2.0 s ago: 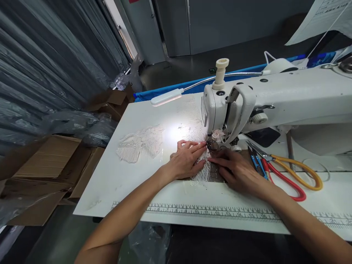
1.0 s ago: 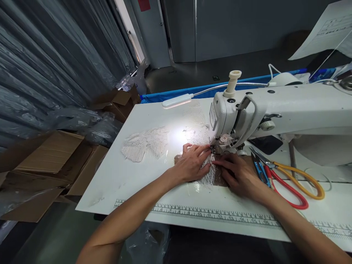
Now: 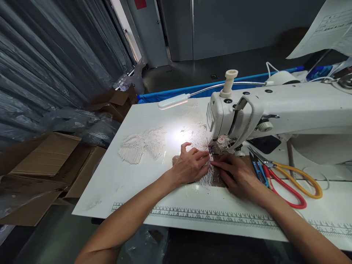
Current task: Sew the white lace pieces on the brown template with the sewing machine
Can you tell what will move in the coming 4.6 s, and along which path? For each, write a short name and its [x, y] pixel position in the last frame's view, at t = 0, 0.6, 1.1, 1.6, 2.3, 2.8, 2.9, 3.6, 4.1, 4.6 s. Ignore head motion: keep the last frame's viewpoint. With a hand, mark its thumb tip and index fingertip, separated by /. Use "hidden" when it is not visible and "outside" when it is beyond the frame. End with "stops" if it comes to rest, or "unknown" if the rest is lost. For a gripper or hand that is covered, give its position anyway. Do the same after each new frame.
white lace piece: [205, 165] [206, 161] [202, 160] [205, 159] [204, 158] [205, 158] [205, 156] stops
left hand: [209, 166]/[211, 162] [211, 162]/[210, 155] [202, 159]/[203, 153] [206, 174]/[205, 176] [207, 169]/[209, 166] [211, 171]/[211, 169] [212, 173]/[210, 172] [209, 175]/[209, 178] [208, 178]/[208, 180] [205, 186]/[206, 182]
right hand: [222, 172]/[210, 163] [225, 168]/[215, 158] [232, 168]/[221, 163] [226, 169]/[219, 170] [223, 180]/[208, 174] [227, 159]/[215, 155] [225, 162]/[211, 157] [224, 165]/[210, 158] [224, 166]/[211, 162] [223, 168]/[211, 164]

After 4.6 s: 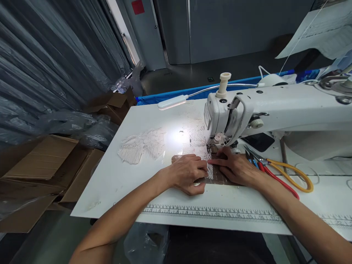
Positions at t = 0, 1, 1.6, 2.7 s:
white lace piece: [201, 153] [199, 145] [198, 142] [197, 138]
left hand: [203, 183]/[205, 180] [207, 177]/[208, 165] [207, 172]/[209, 159] [209, 171]/[209, 151]
right hand: [221, 166]/[209, 162] [220, 163]/[209, 155] [220, 163]/[210, 157] [221, 158]/[218, 147]

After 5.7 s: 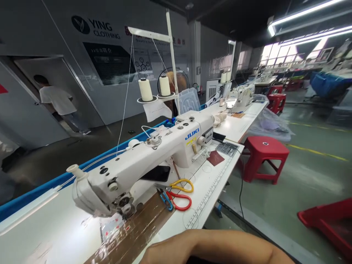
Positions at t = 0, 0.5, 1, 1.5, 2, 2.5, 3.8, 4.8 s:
white lace piece: hidden [130, 239] [119, 255] [130, 250] [127, 249] outside outside outside

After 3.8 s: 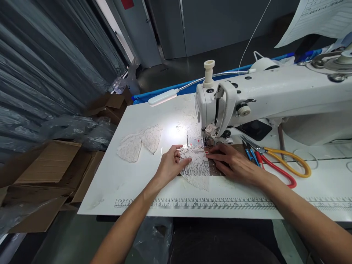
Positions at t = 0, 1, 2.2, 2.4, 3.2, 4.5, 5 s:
white lace piece: [195, 166] [196, 167] [200, 166] [201, 166] [200, 160] [200, 156] [200, 152]
left hand: [193, 160]/[184, 148] [191, 158]/[185, 149] [206, 166]/[204, 154] [205, 163]/[203, 150] [205, 158]/[205, 146] [206, 159]/[205, 157] [205, 155]/[205, 150]
right hand: [216, 163]/[205, 157] [218, 169]/[205, 166] [218, 169]/[205, 166] [217, 167]/[204, 163] [216, 162]/[204, 156] [216, 162]/[206, 156] [215, 157]/[205, 150]

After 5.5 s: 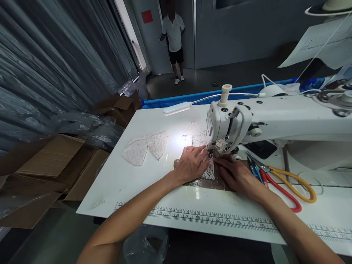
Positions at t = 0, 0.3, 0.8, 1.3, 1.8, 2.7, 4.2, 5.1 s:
white lace piece: [205, 159] [202, 158] [206, 159] [203, 159] [203, 157] [205, 159] [203, 156] [202, 148]
left hand: [208, 160]/[208, 153] [201, 142]/[201, 142] [210, 180]/[208, 176] [212, 178]/[210, 170] [208, 171]/[208, 172] [208, 174]/[207, 175] [207, 185]/[208, 177] [210, 179]/[209, 166]
right hand: [222, 169]/[213, 159] [226, 168]/[217, 160] [231, 177]/[219, 171] [216, 173]/[213, 174] [219, 181]/[208, 175] [225, 176]/[212, 170] [221, 173]/[210, 166] [220, 170]/[210, 162]

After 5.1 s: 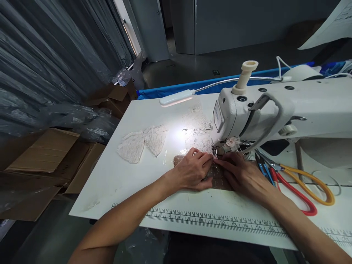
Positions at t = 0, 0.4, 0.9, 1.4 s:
left hand: [213, 179]/[212, 164] [214, 177]/[212, 160] [215, 176]/[212, 157] [217, 177]/[213, 153]
right hand: [225, 169]/[213, 160] [226, 167]/[215, 156] [229, 161]/[223, 157] [228, 162]/[223, 155]

